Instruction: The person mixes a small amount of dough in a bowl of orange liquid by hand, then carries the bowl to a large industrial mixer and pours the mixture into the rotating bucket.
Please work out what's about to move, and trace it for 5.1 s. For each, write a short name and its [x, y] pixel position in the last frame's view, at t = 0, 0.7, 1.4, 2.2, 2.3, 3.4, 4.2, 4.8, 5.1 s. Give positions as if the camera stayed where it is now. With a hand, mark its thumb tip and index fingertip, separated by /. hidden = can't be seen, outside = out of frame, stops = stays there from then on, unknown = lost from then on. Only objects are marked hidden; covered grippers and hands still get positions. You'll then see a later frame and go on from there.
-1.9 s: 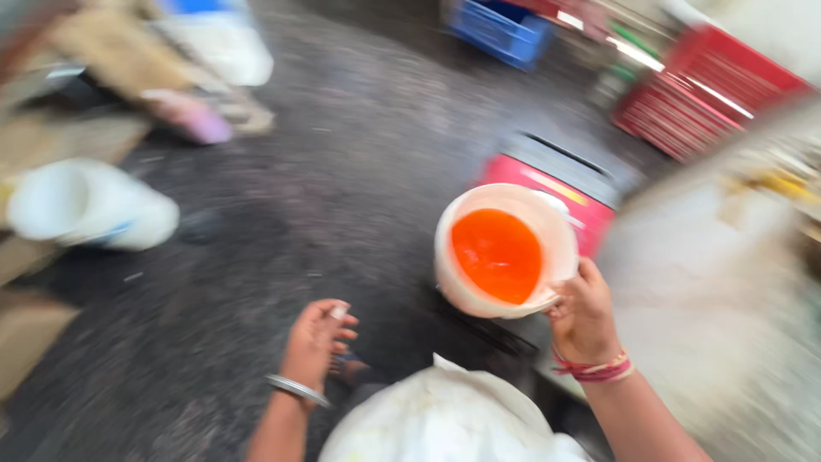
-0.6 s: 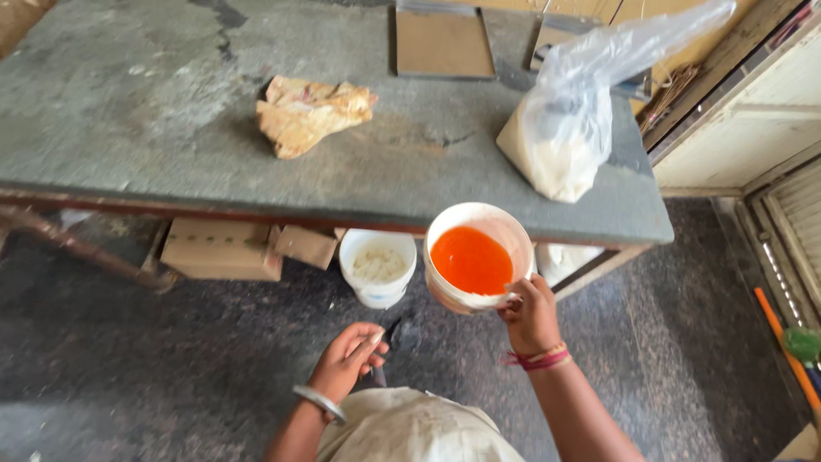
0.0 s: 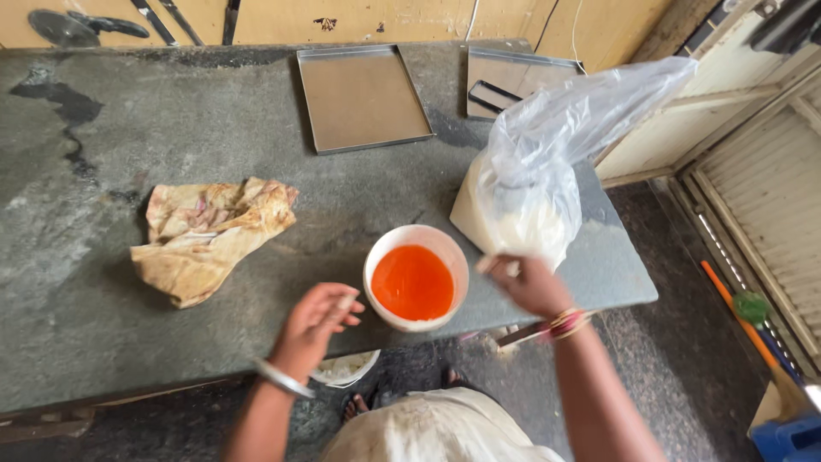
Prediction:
metal scoop: hidden [554, 173] [543, 170] [620, 167] [604, 179] [664, 188] [466, 244] [446, 254] [451, 247]
clear plastic bag of white granules: [523, 195] [548, 199] [534, 201] [543, 202] [541, 201] [530, 191] stops
left hand: [347, 302]/[354, 298] [394, 293]/[395, 286] [406, 294]/[411, 293] [422, 252]/[405, 234] [422, 256]/[405, 234] [416, 254]/[407, 236] [371, 250]/[368, 228] [384, 245]/[371, 236] [385, 244]/[372, 236]
right hand: [489, 268]/[496, 264] [541, 223]/[541, 212] [501, 207]/[491, 204] [583, 193]/[581, 190] [571, 195]/[567, 197] [705, 181]/[713, 200] [489, 241]/[488, 222] [457, 257]/[453, 240] [460, 253]/[446, 236]

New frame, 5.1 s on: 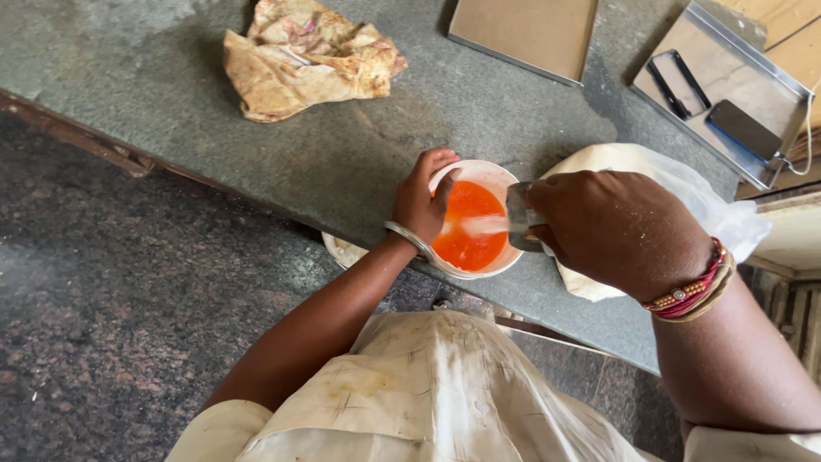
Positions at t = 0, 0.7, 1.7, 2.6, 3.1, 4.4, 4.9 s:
metal scoop: [526, 216] outside [658, 215] [712, 274] [536, 219] [547, 211] [550, 207]
right hand: [532, 228]/[529, 202] outside [671, 201]/[684, 203] [765, 305]/[784, 318] [546, 240]/[571, 228] [561, 232]/[580, 221] [554, 229]/[575, 226]

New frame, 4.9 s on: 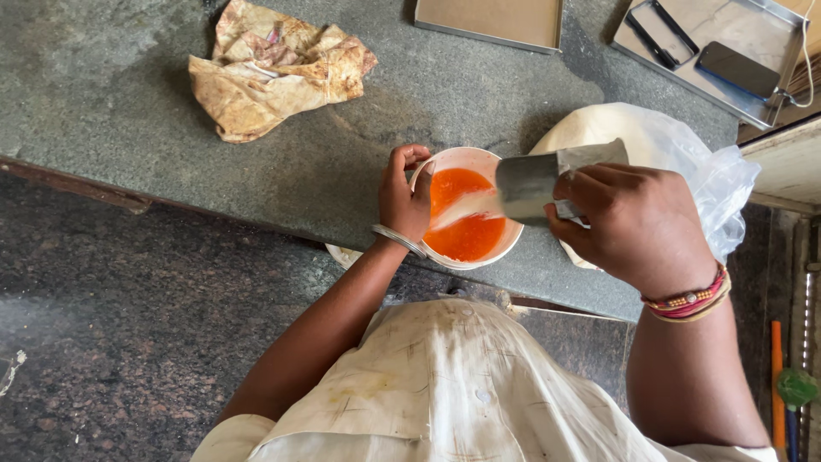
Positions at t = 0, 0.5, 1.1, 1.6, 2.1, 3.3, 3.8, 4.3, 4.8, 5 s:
metal scoop: [541, 186] [551, 186] [681, 223] [741, 221] [637, 189] [626, 225] [556, 200] [545, 203] [529, 204] [531, 197]
right hand: [549, 208]/[570, 202] [560, 209]/[584, 208] [741, 237]/[762, 253] [746, 228]/[777, 233] [644, 186]/[661, 180] [677, 230]/[703, 235] [586, 206]/[613, 202] [580, 206]/[606, 200] [569, 203]/[591, 198] [567, 194]/[591, 190]

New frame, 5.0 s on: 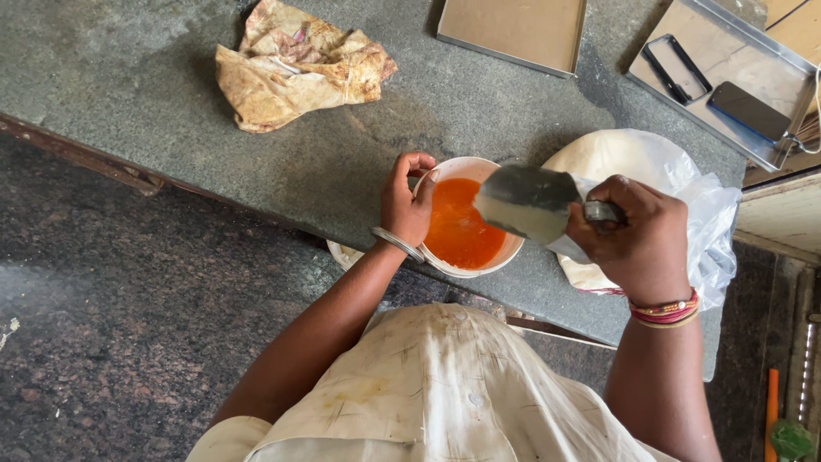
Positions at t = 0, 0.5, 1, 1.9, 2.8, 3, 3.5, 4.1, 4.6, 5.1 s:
metal scoop: [536, 207] [538, 206] [548, 219] [548, 213] [601, 234] [785, 278] [638, 194] [623, 193] stops
right hand: [571, 206]/[595, 205] [573, 211]/[595, 212] [588, 219]/[608, 221] [583, 217]/[604, 220] [647, 252]/[673, 244] outside [703, 215]/[722, 197] [506, 207]/[516, 173] [456, 231]/[449, 198] [448, 245]/[420, 225]

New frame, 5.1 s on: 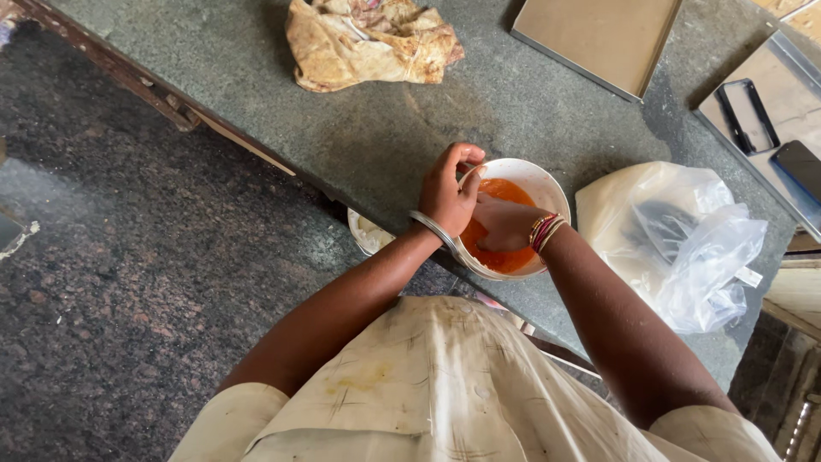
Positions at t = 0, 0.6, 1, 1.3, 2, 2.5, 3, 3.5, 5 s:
pale wet doughy lump: hidden [494, 236] [507, 210] [514, 211] [495, 236] [482, 251] [491, 226] hidden hidden
right hand: [480, 244]/[456, 218] [496, 257]/[480, 231] [519, 230]/[498, 203] [521, 218]/[504, 200] [482, 251]/[474, 225] [486, 266]/[475, 255] [490, 226]/[477, 216] [471, 229]/[459, 203] [496, 231]/[488, 222]

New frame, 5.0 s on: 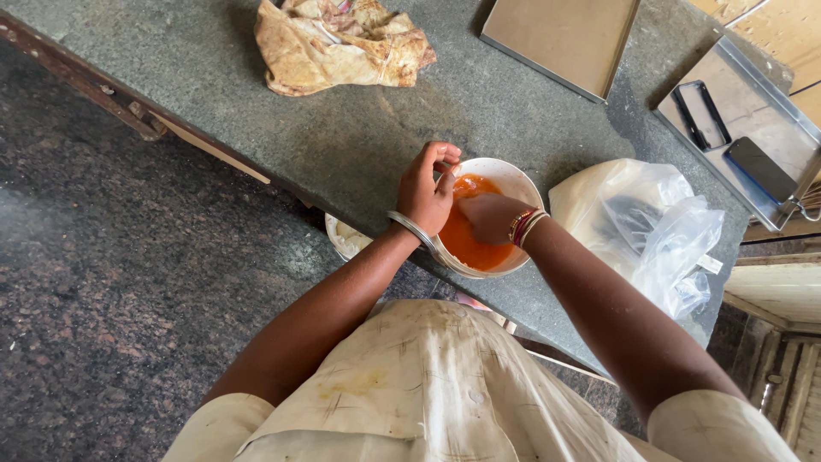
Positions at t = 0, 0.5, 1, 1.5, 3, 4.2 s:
right hand: [474, 229]/[465, 221] [492, 246]/[486, 249] [470, 257]/[463, 260] [459, 235]/[445, 228] [482, 256]/[473, 256] [469, 257]/[462, 254]

